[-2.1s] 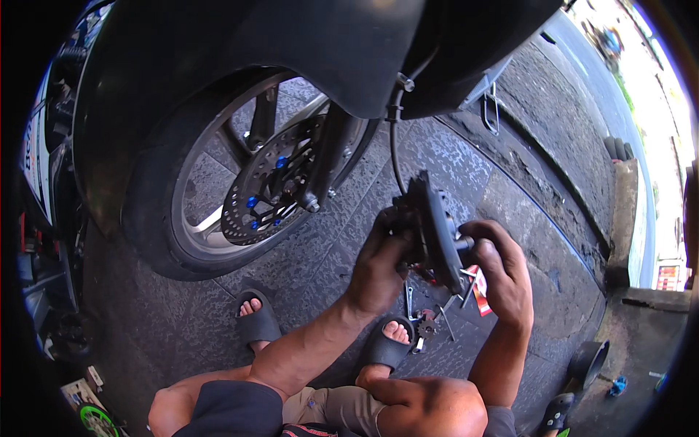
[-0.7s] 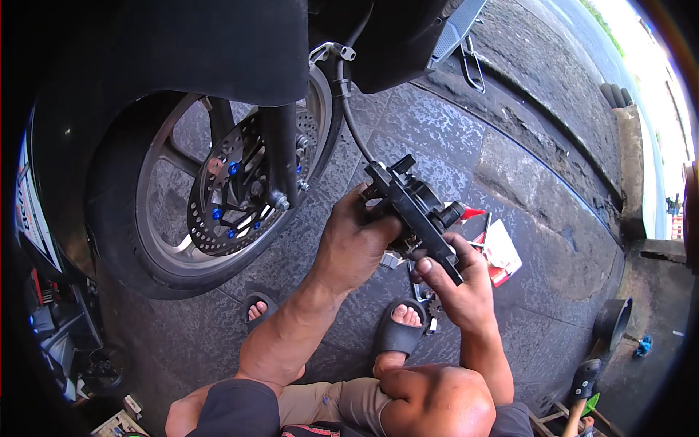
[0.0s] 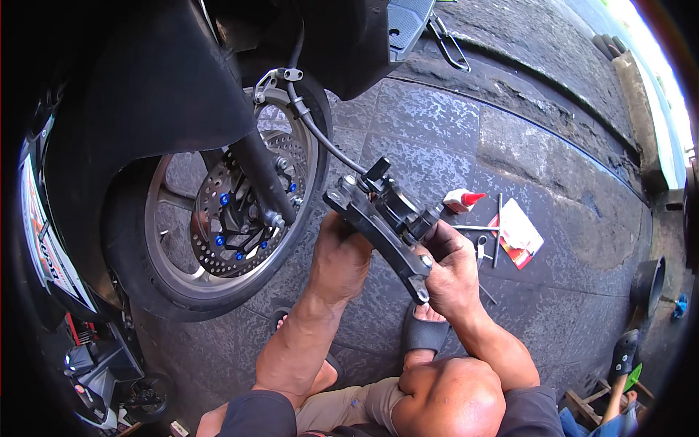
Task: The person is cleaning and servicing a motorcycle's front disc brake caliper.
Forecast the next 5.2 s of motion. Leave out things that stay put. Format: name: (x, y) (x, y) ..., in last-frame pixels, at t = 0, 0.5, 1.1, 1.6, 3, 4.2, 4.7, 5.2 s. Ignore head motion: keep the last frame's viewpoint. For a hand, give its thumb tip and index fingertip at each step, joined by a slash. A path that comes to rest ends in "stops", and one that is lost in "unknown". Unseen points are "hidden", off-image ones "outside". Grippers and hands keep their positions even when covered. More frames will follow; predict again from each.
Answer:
black brake caliper with bracket: (388, 219) (397, 204) (373, 199) (361, 185) (345, 145) (317, 151) (299, 148) (294, 144)
left hand: (382, 218)/(395, 208) (378, 212)/(393, 200) (367, 204)/(373, 186) (346, 175)/(355, 168) (311, 208)/(325, 204) (307, 214)/(322, 210) (334, 211)/(343, 209) (394, 262)/(392, 251)
right hand: (408, 245)/(410, 247) (435, 228)/(424, 220) (386, 201)/(378, 165) (350, 171)/(361, 153) (340, 140)/(360, 109) (307, 145)/(332, 119) (296, 141)/(321, 113) (298, 135)/(312, 110)

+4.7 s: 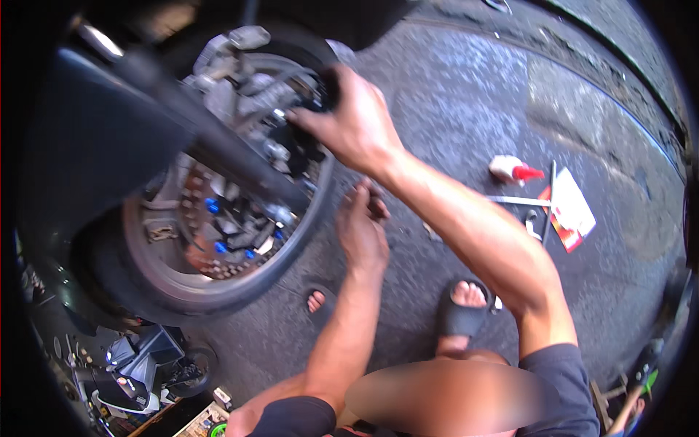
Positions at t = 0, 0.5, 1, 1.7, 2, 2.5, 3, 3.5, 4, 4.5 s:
left hand: (361, 186)/(371, 183) (433, 238)/(430, 226) (359, 179)/(369, 175) (277, 171)/(294, 154) (277, 171)/(295, 154) (270, 169)/(295, 158) (272, 175)/(291, 157) (270, 172)/(291, 150) (275, 169)/(297, 151) (276, 164)/(299, 149)
right hand: (300, 113)/(330, 73) (299, 107)/(316, 71) (305, 116)/(328, 77) (300, 121)/(325, 77) (303, 126)/(322, 79) (303, 129)/(321, 81) (306, 123)/(320, 81) stops

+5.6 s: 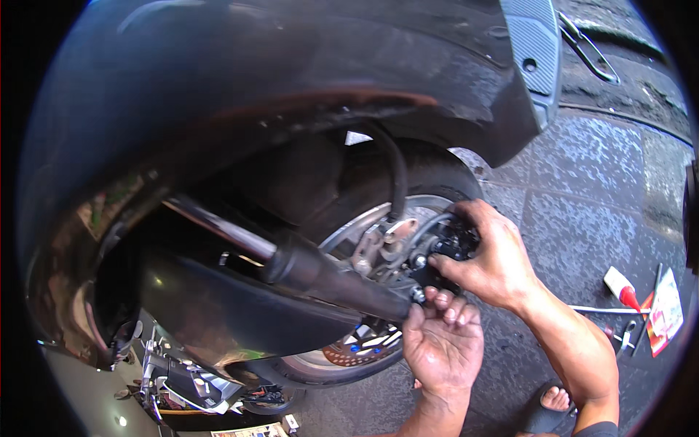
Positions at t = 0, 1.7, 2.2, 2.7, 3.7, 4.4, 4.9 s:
left hand: (411, 302)/(430, 292) (409, 303)/(429, 296) (407, 300)/(429, 293) (405, 302)/(424, 288) (412, 293)/(433, 287) (466, 264)/(467, 234) (460, 240)/(460, 235)
right hand: (442, 257)/(456, 210) (443, 257)/(456, 210) (444, 258)/(455, 212) (445, 258)/(456, 211) (442, 257)/(457, 211) (445, 315)/(449, 301) (440, 311)/(450, 305)

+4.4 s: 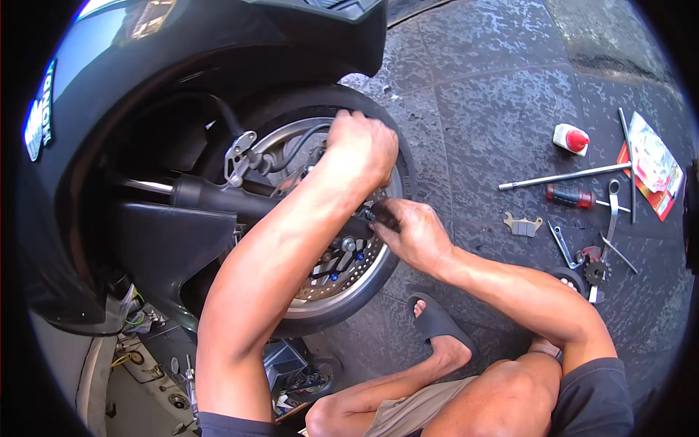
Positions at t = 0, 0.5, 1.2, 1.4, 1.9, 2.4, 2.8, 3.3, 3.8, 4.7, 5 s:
left hand: (380, 171)/(371, 145) (367, 152)/(368, 149) (367, 150)/(370, 144) (370, 151)/(373, 143) (371, 151)/(374, 143) (371, 152)/(377, 144) (372, 152)/(377, 141) (383, 146)/(388, 137) (384, 146)/(389, 136) unknown
right hand: (381, 225)/(382, 211) (378, 223)/(386, 215) (373, 218)/(388, 217) (373, 216)/(386, 214) (372, 215)/(387, 215) (376, 216)/(393, 219) (381, 224)/(394, 220) (380, 210)/(395, 212) (378, 214)/(391, 211) stops

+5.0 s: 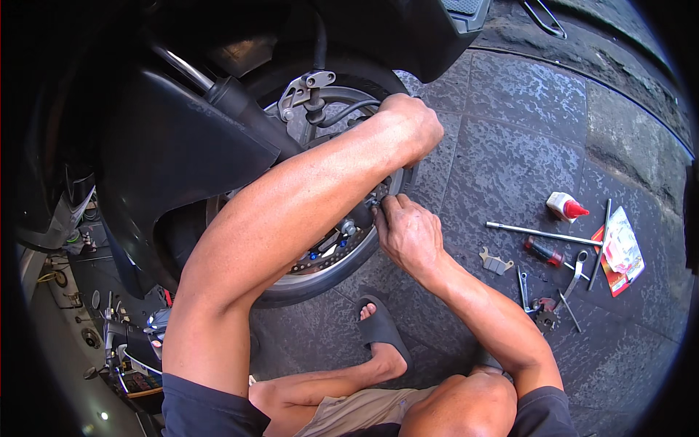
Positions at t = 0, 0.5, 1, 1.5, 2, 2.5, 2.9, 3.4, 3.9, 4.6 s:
right hand: (378, 209)/(389, 209) (377, 207)/(390, 210) (378, 213)/(391, 207) (376, 212)/(388, 202) (370, 208)/(368, 200) (371, 214)/(385, 211) (378, 214)/(386, 218) (375, 202)/(386, 214) (378, 209)/(389, 210) (382, 206)/(392, 215)

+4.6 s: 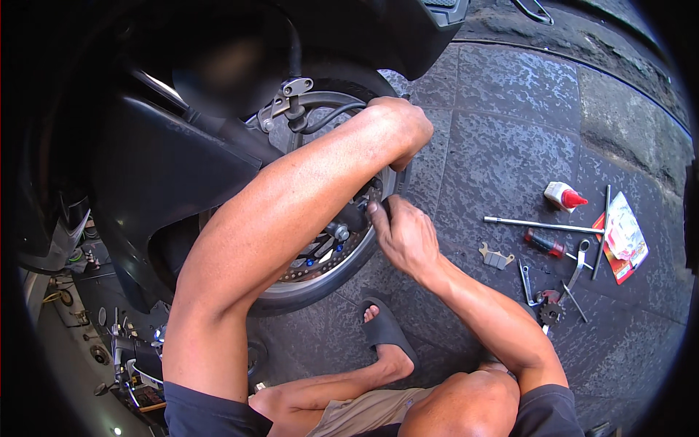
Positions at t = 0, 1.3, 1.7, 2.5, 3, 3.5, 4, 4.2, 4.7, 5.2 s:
black brake caliper with bracket: hidden hidden (370, 179) (361, 152) stops
brake pad: (496, 258) (496, 258) (496, 258) (487, 266) (407, 167) (387, 162) (384, 169) (380, 166) stops
right hand: (376, 207)/(388, 216) (369, 209)/(385, 208) (368, 226)/(383, 212) (494, 271)/(500, 262) (414, 168)/(411, 162) (386, 161)/(377, 156) (386, 154)/(377, 153) (391, 156)/(379, 156) (386, 153)/(374, 154) (385, 147)/(377, 151)

